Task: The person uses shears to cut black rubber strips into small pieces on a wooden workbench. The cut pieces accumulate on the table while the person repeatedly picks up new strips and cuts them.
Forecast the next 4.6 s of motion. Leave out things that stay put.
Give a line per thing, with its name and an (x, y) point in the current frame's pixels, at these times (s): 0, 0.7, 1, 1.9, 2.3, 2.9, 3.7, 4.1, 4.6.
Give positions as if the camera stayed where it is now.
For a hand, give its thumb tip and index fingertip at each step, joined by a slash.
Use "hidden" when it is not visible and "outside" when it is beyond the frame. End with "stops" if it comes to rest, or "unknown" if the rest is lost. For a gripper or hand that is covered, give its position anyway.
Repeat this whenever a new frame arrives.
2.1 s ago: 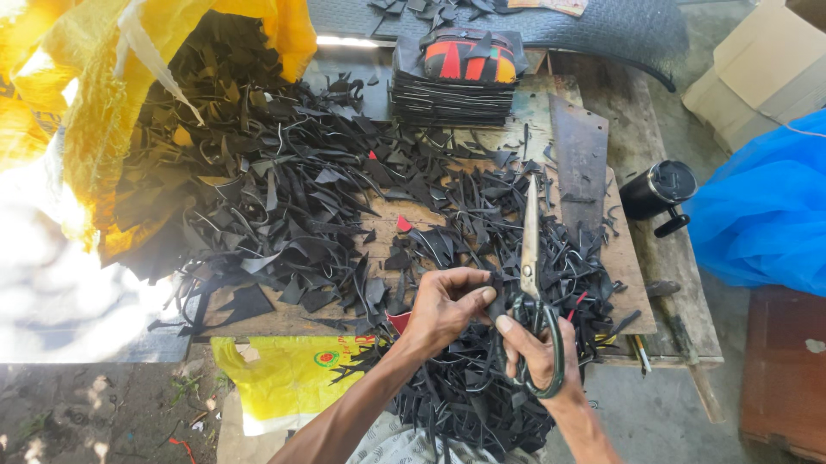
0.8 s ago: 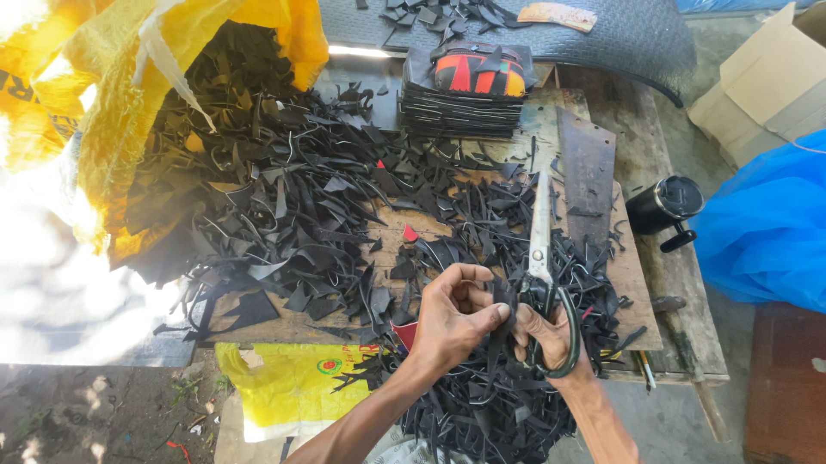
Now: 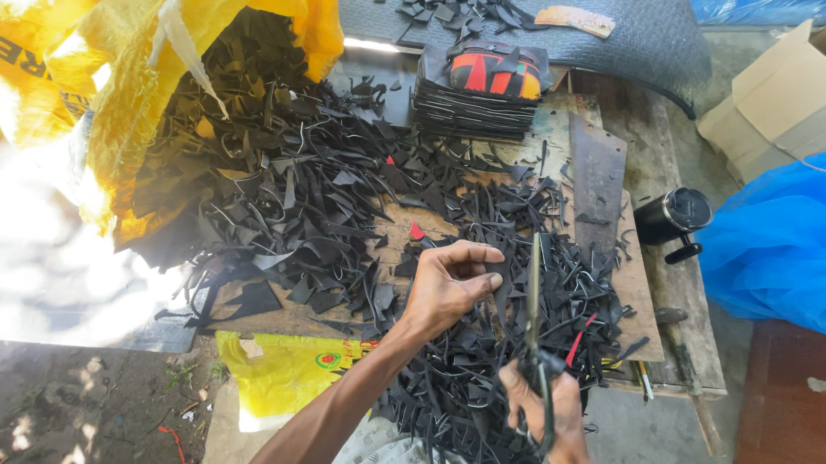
large metal shears with dark handles: (533, 345) (522, 353) (522, 355) (527, 360) (536, 372) (533, 373) (535, 367) (531, 362) (533, 368)
narrow black rubber scrap: (505, 273) (510, 273) (512, 277) (520, 281) (528, 292) (526, 283) (529, 278) (525, 286) (526, 288)
left hand: (500, 280)/(502, 256) (504, 289)/(505, 260) (507, 291)/(508, 262) (517, 295)/(516, 268) (527, 307)/(527, 280) (528, 297)/(531, 281) (522, 287)/(526, 273) (519, 290)/(510, 279) (524, 296)/(514, 291)
right hand: (503, 371)/(507, 375) (487, 394)/(498, 371) (489, 386)/(500, 376) (493, 392)/(506, 383) (511, 388)/(514, 403) (509, 395)/(509, 400) (511, 403)/(512, 389) (498, 400)/(512, 386) (513, 387)/(516, 412)

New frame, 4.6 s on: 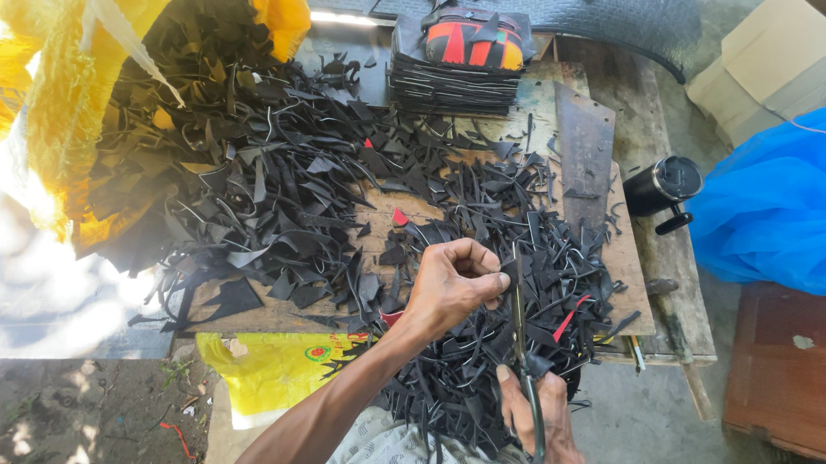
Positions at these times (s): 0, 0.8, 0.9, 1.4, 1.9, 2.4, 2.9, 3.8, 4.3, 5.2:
large metal shears with dark handles: (521, 351) (585, 350) (587, 354) (560, 342) (549, 289) (540, 264) (562, 294) (531, 266) (556, 255) (538, 302)
wide black rubber scrap with pale edge: hidden hidden hidden (477, 261) (479, 254) (496, 267) (497, 274) (485, 261) (498, 259) (461, 216)
left hand: (507, 280)/(497, 275) (455, 216)/(457, 205) (444, 229)/(445, 218) (463, 263)/(465, 251) (452, 273)/(464, 253) (467, 280)/(486, 271) (451, 251)/(451, 242) (475, 284)/(480, 268) (461, 325)/(470, 288) (445, 223)/(443, 206)
right hand: (501, 370)/(505, 394) (558, 364)/(557, 391) (560, 368)/(560, 392) (535, 362)/(537, 385) (521, 311)/(512, 320) (506, 296)/(504, 294) (528, 315)/(528, 317) (501, 295)/(499, 299) (523, 296)/(523, 288) (500, 331)/(504, 333)

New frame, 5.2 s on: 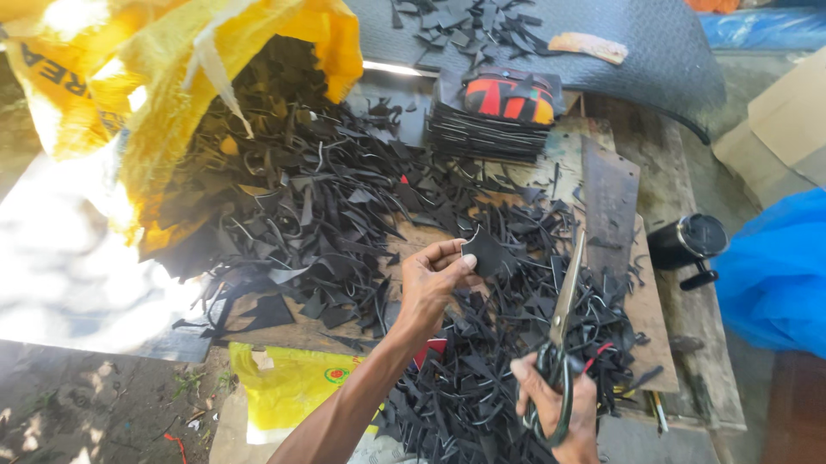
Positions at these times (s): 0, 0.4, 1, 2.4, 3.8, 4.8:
large metal shears with dark handles: (556, 340) (524, 343) (520, 341) (527, 338) stops
wide black rubber scrap with pale edge: (485, 253) (486, 255) (486, 260) (513, 252) (512, 259) (515, 265)
left hand: (470, 258)/(469, 242) (469, 245)/(473, 240) (470, 244)/(480, 237) (503, 271)/(496, 238) (510, 272)/(503, 242) (514, 282)/(509, 243)
right hand: (519, 367)/(522, 370) (500, 380)/(507, 375) (496, 375)/(501, 377) (490, 369)/(503, 348) (493, 368)/(505, 353) (506, 361)/(508, 369)

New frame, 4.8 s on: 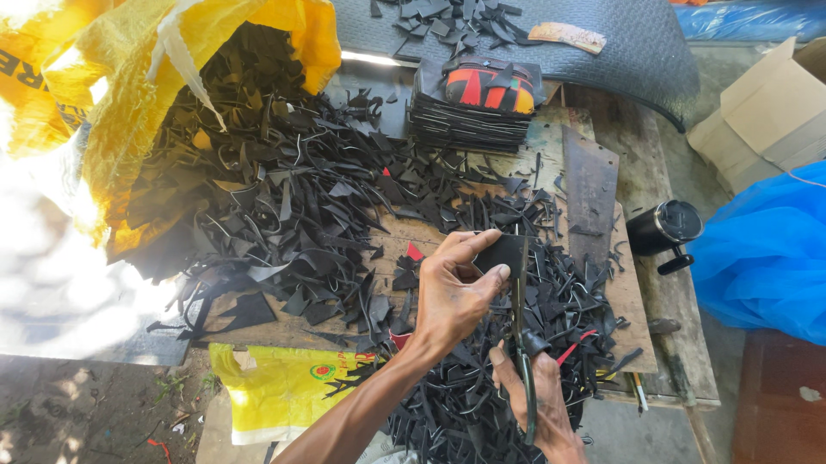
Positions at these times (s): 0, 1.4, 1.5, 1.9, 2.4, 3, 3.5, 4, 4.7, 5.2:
large metal shears with dark handles: (520, 331) (526, 338) (527, 339) (525, 355) (544, 345) (521, 357) (514, 355) (512, 346) (515, 347) (516, 353)
wide black rubber scrap with pale edge: (503, 255) (510, 259) (512, 260) (520, 270) (485, 268) (480, 259) (486, 263) (488, 264) (492, 264) (494, 270)
left hand: (503, 272)/(497, 233) (511, 274)/(501, 238) (513, 276)/(504, 240) (526, 289)/(506, 243) (486, 276)/(472, 231) (481, 266)/(482, 245) (492, 280)/(496, 246) (496, 281)/(499, 240) (500, 281)/(499, 244) (503, 286)/(503, 249)
right hand: (495, 351)/(497, 358) (501, 357)/(503, 370) (504, 358)/(504, 371) (502, 374)/(500, 396) (510, 367)/(511, 373) (492, 395)/(499, 377) (481, 400)/(492, 371) (477, 384)/(492, 365) (493, 372)/(493, 375) (501, 376)/(498, 387)

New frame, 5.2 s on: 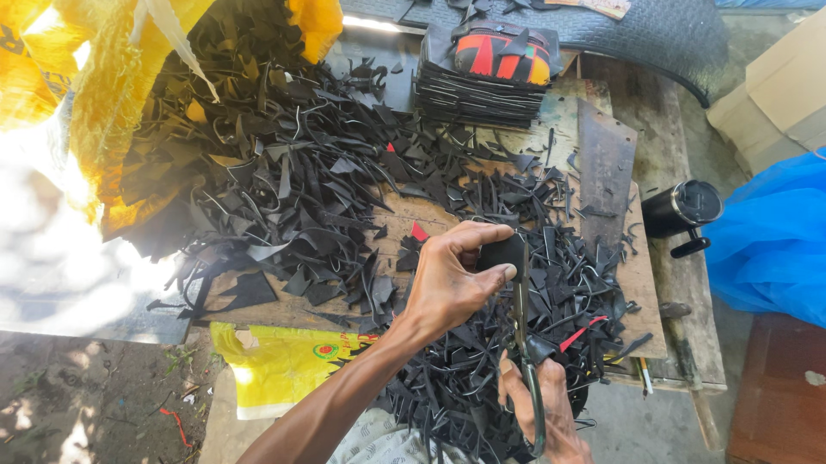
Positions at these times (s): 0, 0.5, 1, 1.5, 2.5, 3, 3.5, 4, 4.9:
large metal shears with dark handles: (521, 338) (523, 342) (525, 343) (555, 344) (594, 346) (564, 303) (588, 298) (568, 297) (553, 282)
wide black rubber scrap with pale edge: (502, 254) (502, 258) (508, 275) hidden hidden hidden hidden hidden hidden
black rubber scrap with long tail: hidden hidden hidden hidden (515, 312) (519, 315) (520, 318) (511, 327) (515, 295)
left hand: (510, 271)/(512, 233) (511, 273)/(513, 235) (519, 293)/(519, 257) (499, 325)/(509, 306) (513, 343)/(517, 327) (488, 312)/(516, 285) (500, 314)/(504, 285) (497, 329)/(506, 300) (498, 294)/(510, 268)
right hand: (505, 360)/(502, 372) (508, 370)/(505, 390) (501, 364)/(506, 377) (532, 363)/(533, 390) (565, 363)/(563, 385) (521, 339)/(533, 348) (546, 334)/(544, 331) (525, 341)/(534, 323) (522, 311)/(520, 321)

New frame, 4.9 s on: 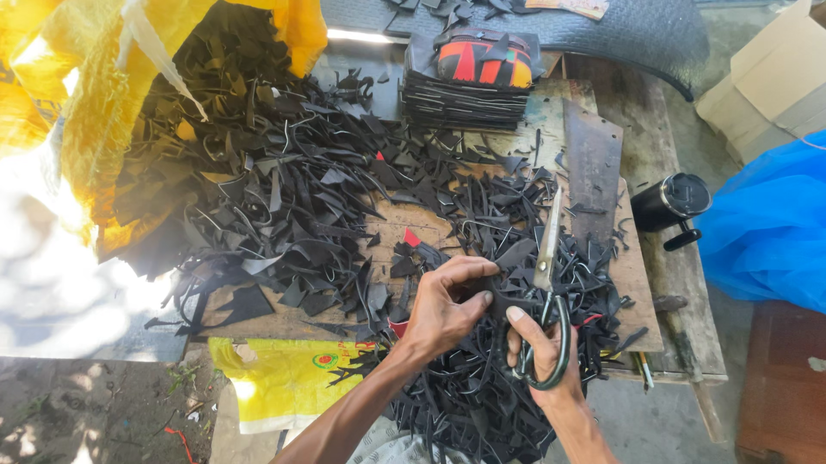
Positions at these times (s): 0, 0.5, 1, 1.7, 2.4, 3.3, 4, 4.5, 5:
large metal shears with dark handles: (543, 285) (538, 266) (549, 262) (563, 224) (589, 191) (529, 331) (502, 322) (505, 323) (505, 328)
black rubber scrap with long tail: (506, 299) (510, 286) (500, 288) (502, 277) (495, 238) (474, 215) (485, 218) (489, 223) (486, 225)
left hand: (488, 299)/(499, 272) (494, 294)/(493, 267) (496, 302)/(499, 278) (504, 311)/(508, 277) (491, 275)/(490, 237) (466, 246)/(464, 227) (490, 249)/(489, 211) (488, 255)/(489, 206) (483, 258)/(486, 206)
right hand: (514, 315)/(513, 324) (512, 309)/(512, 310) (514, 286)/(517, 291) (527, 262)/(520, 261) (549, 231)/(556, 236) (509, 361)/(521, 356) (467, 359)/(488, 334) (469, 360)/(488, 338) (471, 366)/(489, 342)

